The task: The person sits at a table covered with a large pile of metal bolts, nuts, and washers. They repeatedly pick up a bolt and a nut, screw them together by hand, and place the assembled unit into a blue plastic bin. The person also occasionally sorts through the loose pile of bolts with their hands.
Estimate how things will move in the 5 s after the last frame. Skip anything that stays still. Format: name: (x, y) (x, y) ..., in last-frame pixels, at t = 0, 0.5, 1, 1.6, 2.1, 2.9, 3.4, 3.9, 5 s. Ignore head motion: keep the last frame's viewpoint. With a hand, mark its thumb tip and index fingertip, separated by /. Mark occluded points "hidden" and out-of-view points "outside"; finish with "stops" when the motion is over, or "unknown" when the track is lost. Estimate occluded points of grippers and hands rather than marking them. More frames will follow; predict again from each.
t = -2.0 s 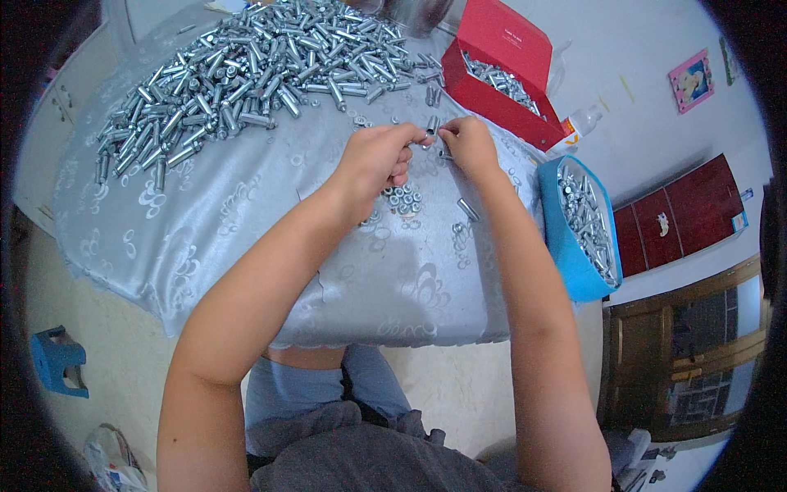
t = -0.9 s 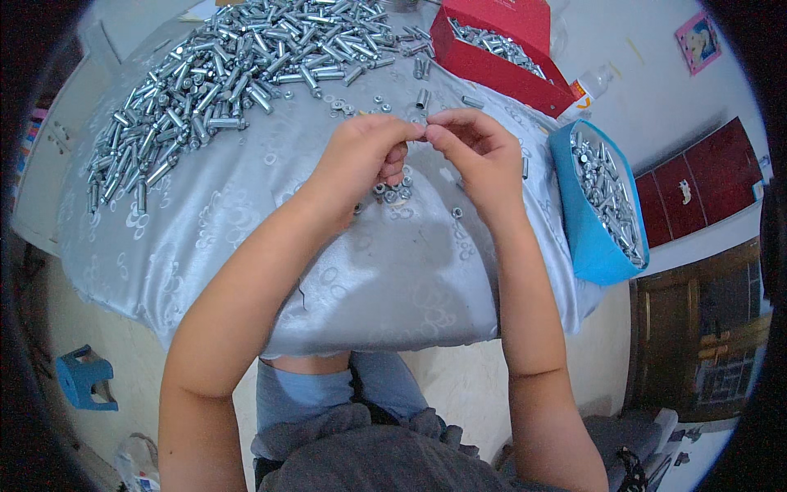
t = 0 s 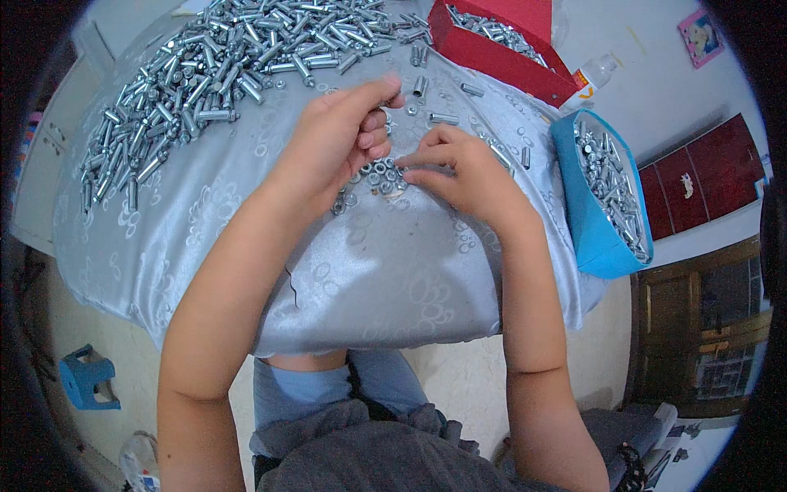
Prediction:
silver hex nut: (401, 173) (404, 172) (423, 131) (423, 145) (419, 130) (419, 119) (422, 127) (422, 131) (425, 144)
left hand: (394, 80)/(402, 106) (400, 92)/(404, 115) (411, 113)/(404, 140) (411, 126)/(397, 146) (408, 112)/(398, 136) (405, 85)/(406, 117) (410, 84)/(406, 112) (409, 89)/(409, 114) (418, 100)/(412, 129)
right hand: (416, 179)/(409, 160) (418, 179)/(411, 162) (426, 137)/(427, 120) (430, 147)/(416, 139) (423, 133)/(420, 121) (428, 125)/(422, 106) (418, 157)/(422, 134) (422, 152)/(434, 121) (421, 163)/(434, 134)

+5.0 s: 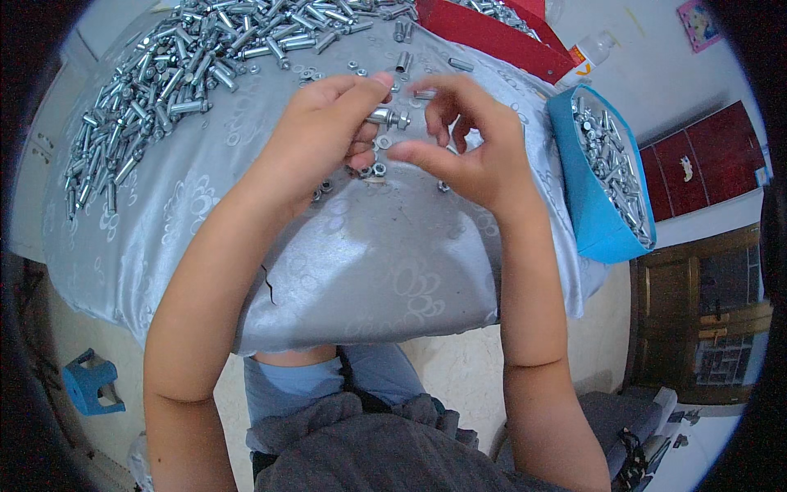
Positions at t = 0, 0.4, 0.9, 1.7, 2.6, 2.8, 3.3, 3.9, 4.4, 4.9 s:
silver sleeved anchor bolt: (380, 117) (381, 118) (382, 125) (398, 123) hidden hidden hidden hidden hidden hidden
long silver metal sleeve: (424, 93) (424, 93) (424, 93) (424, 93) (424, 93) (424, 93) (424, 93) (449, 79) (449, 77) (435, 80)
left hand: (393, 72)/(390, 105) (393, 74)/(388, 106) (394, 80)/(393, 114) (402, 83)/(399, 89) outside (238, 8)/(318, 20) (284, 15)/(310, 33) (397, 67)/(394, 43) (392, 75)/(380, 60) (358, 73)/(358, 65)
right hand: (401, 142)/(414, 109) (400, 141)/(415, 112) (397, 143)/(416, 128) (417, 95)/(434, 167) (541, 68)/(544, 101) (541, 67)/(546, 99) (462, 93)/(463, 83) (450, 97)/(456, 89) (449, 90)/(453, 84) (445, 92)/(442, 82)

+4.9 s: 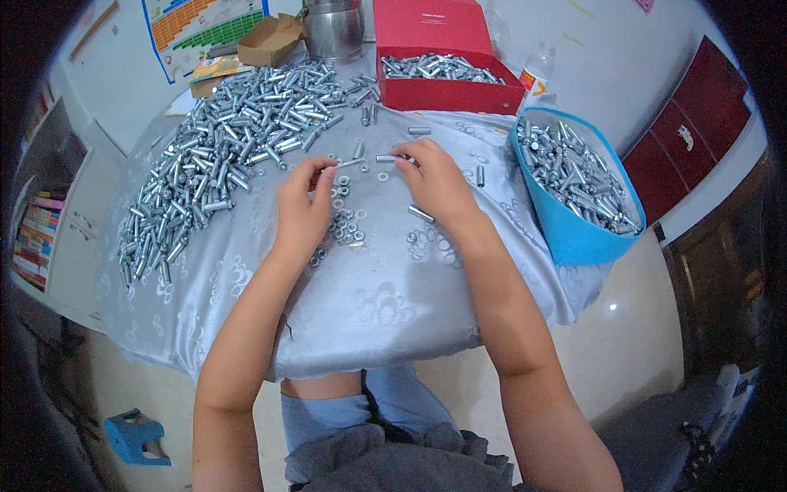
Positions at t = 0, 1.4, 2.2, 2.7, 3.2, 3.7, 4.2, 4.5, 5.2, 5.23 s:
long silver metal sleeve: (387, 159) (366, 169) (330, 176) (308, 180) (334, 197) (322, 194) (304, 172) (307, 177) (319, 184) (319, 184)
silver threaded bolt: (347, 164) (358, 179) (337, 175) (324, 173) (347, 192) (336, 189) (317, 158) (320, 165) (333, 172) (333, 172)
small flat metal washer: (382, 177) (382, 177) (382, 177) (389, 176) (357, 189) (346, 184) hidden hidden hidden hidden
left hand: (331, 169)/(332, 162) (357, 180)/(367, 174) (343, 172)/(353, 195) (313, 165)/(329, 181) (340, 177)/(352, 197) (330, 171)/(339, 194) (315, 148)/(324, 170) (316, 155)/(324, 175) (330, 161)/(336, 183) (331, 161)/(337, 184)
right hand: (401, 164)/(399, 156) (383, 160)/(380, 155) (381, 167)/(380, 166) (392, 184)/(397, 171) (358, 185)/(358, 176) (349, 183)/(349, 178) (389, 158)/(378, 137) (397, 173)/(381, 161) stops

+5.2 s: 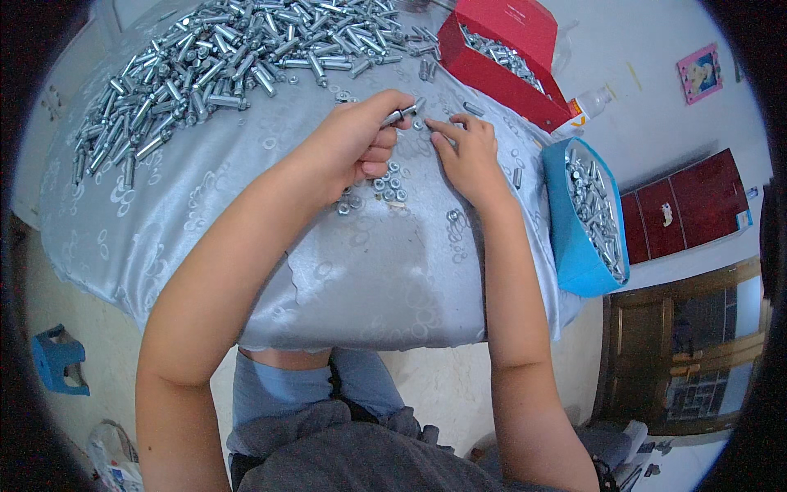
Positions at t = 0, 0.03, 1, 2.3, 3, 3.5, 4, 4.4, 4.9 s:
long silver metal sleeve: (392, 118) (393, 118) (397, 134) hidden hidden (394, 129) (391, 138) (389, 144) (390, 124)
silver threaded bolt: (406, 111) (406, 111) (412, 130) hidden hidden (407, 127) (403, 139) (401, 147) (401, 125)
small flat metal washer: hidden hidden hidden hidden hidden hidden hidden (401, 147) (398, 125)
silver hex nut: (417, 124) (417, 124) (417, 124) (417, 124) (417, 124) (419, 127) (415, 138) (415, 149) (414, 128)
left hand: (409, 98)/(403, 125) (409, 98)/(403, 126) (421, 116)/(408, 143) (431, 118)/(414, 147) (424, 122)/(412, 147) (410, 114)/(409, 135) (410, 121)/(406, 141) (409, 126)/(404, 148) (407, 97)/(404, 121)
right hand: (439, 141)/(434, 124) (438, 142)/(434, 125) (436, 129)/(433, 128) (435, 137)/(429, 128) (426, 150)/(432, 134) (423, 132)/(419, 122) (419, 141)/(414, 134) (418, 151)/(415, 142) (421, 144)/(423, 118)

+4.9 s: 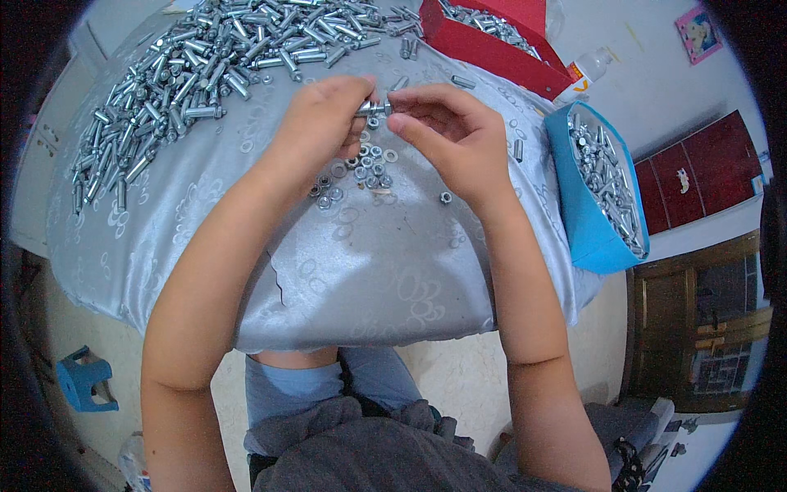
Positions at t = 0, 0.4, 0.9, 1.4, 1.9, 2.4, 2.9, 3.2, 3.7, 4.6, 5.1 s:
long silver metal sleeve: (364, 108) (367, 112) (371, 118) (373, 122) (379, 128) (390, 130) (389, 125) hidden hidden hidden hidden
silver threaded bolt: (375, 108) (377, 112) (380, 118) (381, 122) (384, 129) (394, 132) (393, 126) (411, 93) hidden hidden hidden
silver hex nut: (387, 108) (391, 114) (390, 120) (391, 123) (395, 129) (399, 134) (409, 109) (415, 94) hidden hidden hidden
silver metal sleeve: (398, 85) (398, 85) (398, 85) (398, 85) (398, 85) (398, 85) (398, 85) (398, 85) (398, 85) (398, 85) (420, 100)
left hand: (377, 77)/(379, 103) (377, 79)/(376, 108) (379, 84)/(378, 113) (381, 86)/(383, 112) (384, 93)/(385, 114) (387, 85)/(386, 88) (381, 79)/(386, 88) (402, 94)/(403, 101) (295, 5)/(358, 15) (393, 94)/(397, 72) (405, 104)/(408, 85)
right hand: (397, 124)/(397, 96) (391, 136)/(396, 119) (397, 135)/(404, 112) (392, 134)/(401, 126) (385, 148)/(397, 136) (392, 125)/(397, 166) (399, 105)/(404, 163) (474, 66)/(448, 112) (515, 68)/(496, 92) (538, 92)/(537, 97) (514, 91)/(512, 79)

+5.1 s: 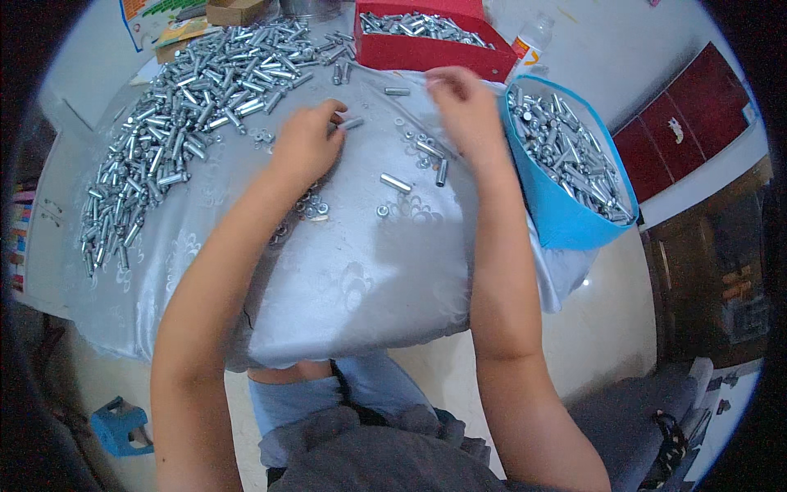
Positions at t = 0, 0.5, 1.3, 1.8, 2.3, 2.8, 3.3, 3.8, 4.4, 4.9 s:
silver sleeved anchor bolt: hidden (269, 97) (287, 112) stops
left hand: (337, 130)/(337, 111) (275, 107)/(276, 98) (291, 83)/(295, 77) (273, 56)/(279, 51) (291, 64)/(297, 60) (292, 62)/(288, 56) (234, 36)/(235, 45) (238, 90)/(238, 83) (188, 90)/(185, 84) (236, 108)/(228, 101)
right hand: (432, 87)/(430, 75) (367, 152)/(359, 142) (361, 165)/(359, 145) (356, 166)/(358, 146) (355, 170)/(360, 146) (352, 174)/(356, 150) (353, 172)/(356, 145) stops

